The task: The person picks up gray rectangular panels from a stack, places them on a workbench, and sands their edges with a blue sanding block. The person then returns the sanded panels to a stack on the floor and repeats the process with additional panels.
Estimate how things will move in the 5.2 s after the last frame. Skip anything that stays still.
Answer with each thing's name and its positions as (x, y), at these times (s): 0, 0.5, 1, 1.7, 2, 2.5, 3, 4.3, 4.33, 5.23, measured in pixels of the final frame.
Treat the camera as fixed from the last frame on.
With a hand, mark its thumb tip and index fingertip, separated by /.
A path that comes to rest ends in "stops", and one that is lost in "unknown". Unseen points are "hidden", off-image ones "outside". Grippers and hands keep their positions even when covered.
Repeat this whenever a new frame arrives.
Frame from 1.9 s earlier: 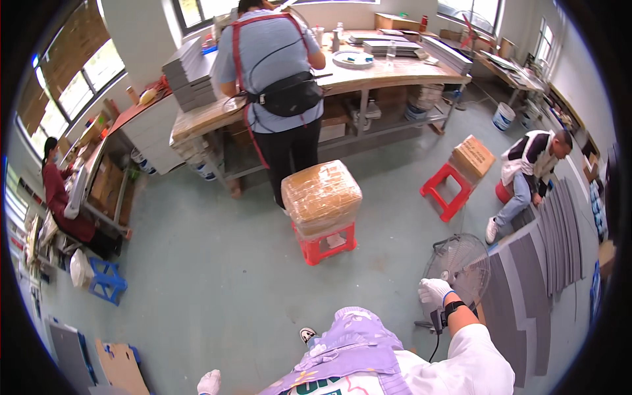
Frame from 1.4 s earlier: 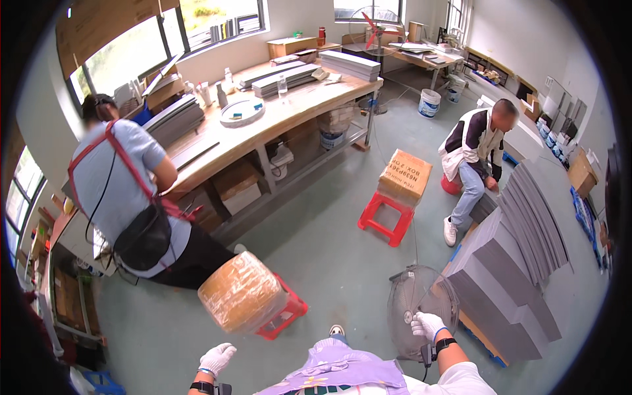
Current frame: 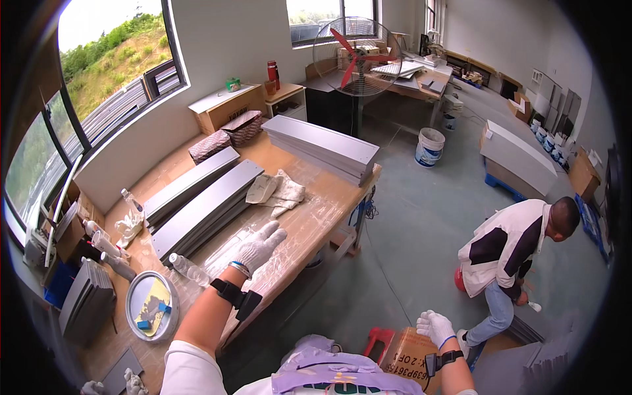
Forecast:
bunch of gray rectangular panels: (321, 139) (321, 139) (320, 143) (322, 146) (325, 152) (329, 153) (334, 151) (239, 269) (238, 268) (234, 251)
left hand: (285, 234)/(275, 224) (295, 136)/(278, 136) (283, 125)/(268, 129) (290, 126)/(279, 134) (294, 128)/(283, 136) (296, 130)/(286, 140) (296, 126)/(293, 140) (200, 341)/(188, 340) (202, 343)/(188, 341) (163, 338)/(165, 322)
right hand: (430, 314)/(423, 315) (395, 186)/(389, 188) (374, 162)/(372, 177) (387, 164)/(382, 175) (407, 172)/(399, 182) (415, 170)/(406, 178) (417, 164)/(410, 176) (327, 185)/(319, 199) (326, 182)/(316, 196) (309, 179)/(301, 193)

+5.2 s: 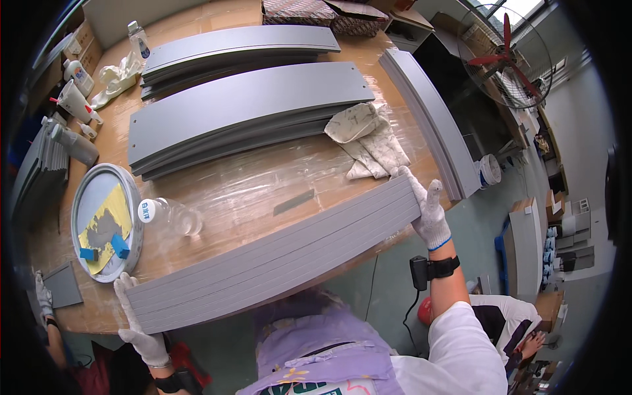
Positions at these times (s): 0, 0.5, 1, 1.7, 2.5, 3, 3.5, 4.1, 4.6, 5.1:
bunch of gray rectangular panels: (281, 259) (273, 257) (279, 252) (251, 260) (254, 253) (255, 259) (249, 263) (258, 258) stops
blue sanding block: (120, 246) (120, 246) (120, 246) (120, 246) (120, 246) (120, 246) (120, 246) (115, 244) (102, 272) (114, 305)
left hand: (115, 335)/(116, 280) (137, 313)/(121, 275) (144, 306)/(121, 275) (190, 314)/(143, 279) (158, 305)/(157, 306) (159, 308)/(158, 310) (127, 308)/(133, 276) (130, 268)/(120, 241) (107, 276)/(103, 260) (117, 305)/(109, 285)
right hand: (442, 182)/(401, 171) (324, 252)/(333, 194) (339, 262)/(332, 196) (365, 240)/(355, 183) (378, 231)/(366, 178) (381, 232)/(368, 179) (381, 234)/(366, 180) (301, 284)/(260, 234) (306, 281)/(267, 230) (307, 277)/(272, 225)

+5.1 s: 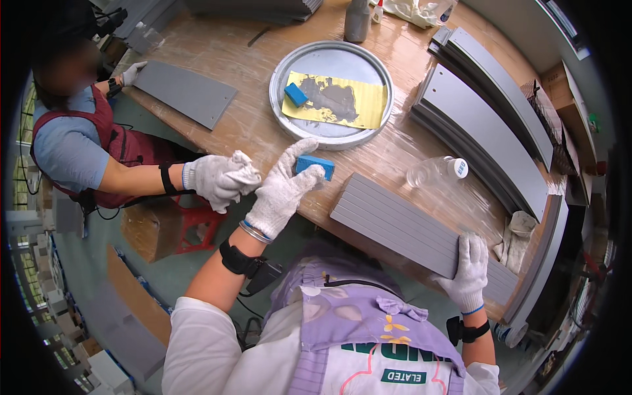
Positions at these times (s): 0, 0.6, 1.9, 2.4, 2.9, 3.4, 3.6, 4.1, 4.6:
blue sanding block: (315, 167) (332, 166) (316, 208) (309, 210) (347, 160) (348, 207) (455, 231) (466, 219) (470, 215)
left hand: (317, 168)/(312, 143) (341, 180)/(337, 141) (321, 217)/(327, 177) (316, 224)/(314, 184) (352, 172)/(347, 135) (352, 227)/(339, 182) (439, 241)/(456, 217) (451, 226)/(463, 209) (454, 233)/(469, 215)
right hand: (437, 279)/(464, 237) (437, 278)/(463, 236) (440, 278)/(465, 235) (439, 277)/(465, 236) (438, 279)/(464, 237) (433, 277)/(460, 234) (429, 275)/(458, 234) (439, 263)/(466, 231) (470, 222)/(462, 217)

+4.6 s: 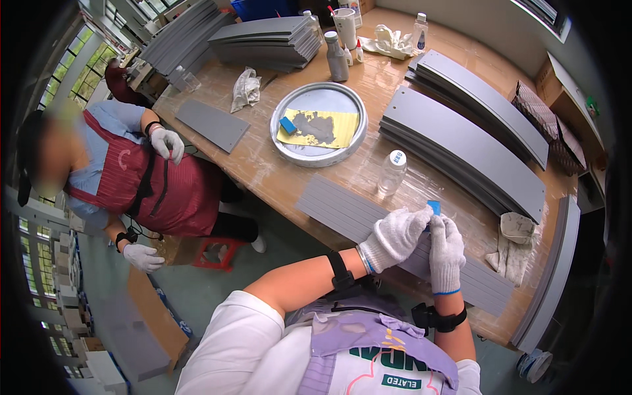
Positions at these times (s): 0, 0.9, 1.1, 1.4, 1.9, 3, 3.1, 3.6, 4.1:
blue sanding block: (433, 209) (506, 257) (528, 299) (515, 296) (514, 294) (501, 304) (508, 290) (494, 326) (509, 292)
left hand: (421, 231)/(429, 209) (401, 278)/(439, 248) (396, 276)/(436, 246) (387, 271)/(428, 240) (381, 265)/(423, 235) stops
right hand: (433, 217)/(432, 218) (506, 264)/(511, 248) (523, 302)/(533, 289) (511, 300)/(524, 286) (511, 299)/(523, 281) (497, 310)/(514, 294) (504, 297)/(520, 282) (488, 331)/(506, 314) (506, 298)/(521, 282)

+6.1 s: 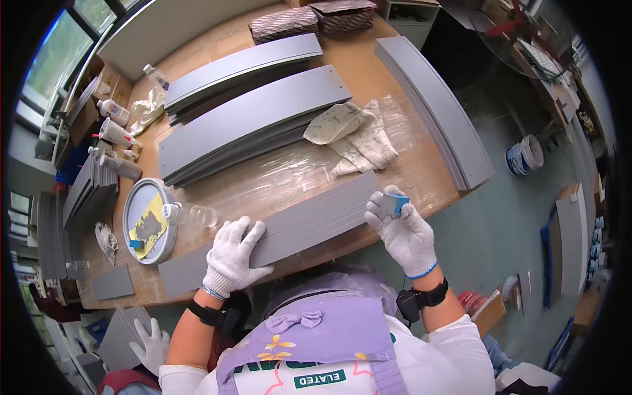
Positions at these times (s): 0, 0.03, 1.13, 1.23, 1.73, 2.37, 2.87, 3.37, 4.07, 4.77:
bunch of gray rectangular panels: (281, 235) (281, 235) (281, 235) (281, 235) (281, 235) (281, 235) (284, 237) (285, 241) (292, 262) (301, 273)
blue sanding block: (396, 204) (390, 204) (160, 229) (163, 228) (164, 225) (160, 229) stops
left hand: (266, 270)/(262, 225) (267, 269)/(261, 225) (248, 276)/(229, 236) (250, 278)/(232, 238) (254, 276)/(228, 235) (218, 291)/(197, 249) (192, 299)/(165, 256) (192, 296)/(157, 259) (194, 309)/(184, 290) (181, 288)/(195, 291)
right hand: (410, 205)/(391, 188) (403, 205)/(384, 188) (161, 246)/(161, 223) (165, 247)/(164, 222) (171, 249)/(170, 225) (259, 274)/(233, 230) (393, 207)/(407, 178) (389, 181)/(372, 167) (410, 178)/(402, 183) (393, 189)/(401, 212)

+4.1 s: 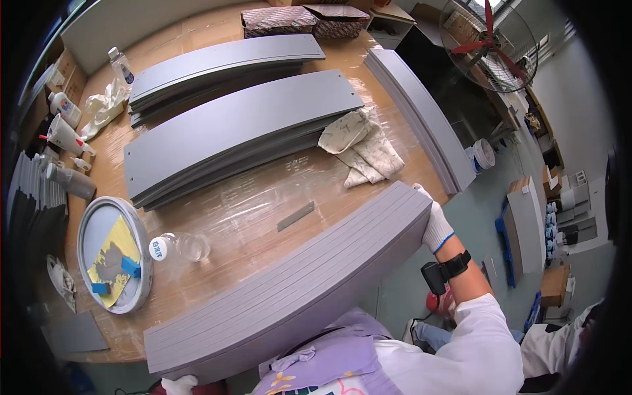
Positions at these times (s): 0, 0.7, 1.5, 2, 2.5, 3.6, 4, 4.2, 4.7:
bunch of gray rectangular panels: (301, 286) (320, 295) (314, 267) (314, 260) (299, 263) (288, 254) (276, 270) stops
left hand: (196, 362)/(174, 340) (176, 342)/(191, 340) (160, 306)/(179, 311) (134, 307)/(163, 315) (134, 325)/(150, 298) (251, 328)/(197, 289) (258, 318)/(210, 275) (216, 316)/(182, 281) (138, 269)/(132, 257)
right hand: (414, 186)/(403, 191) (409, 197)/(409, 219) (398, 177)/(397, 196) (419, 174)/(389, 178) (420, 169)/(390, 173) (409, 166)/(394, 164) (327, 273)/(304, 220) (299, 298)/(260, 259) (308, 295)/(265, 259)

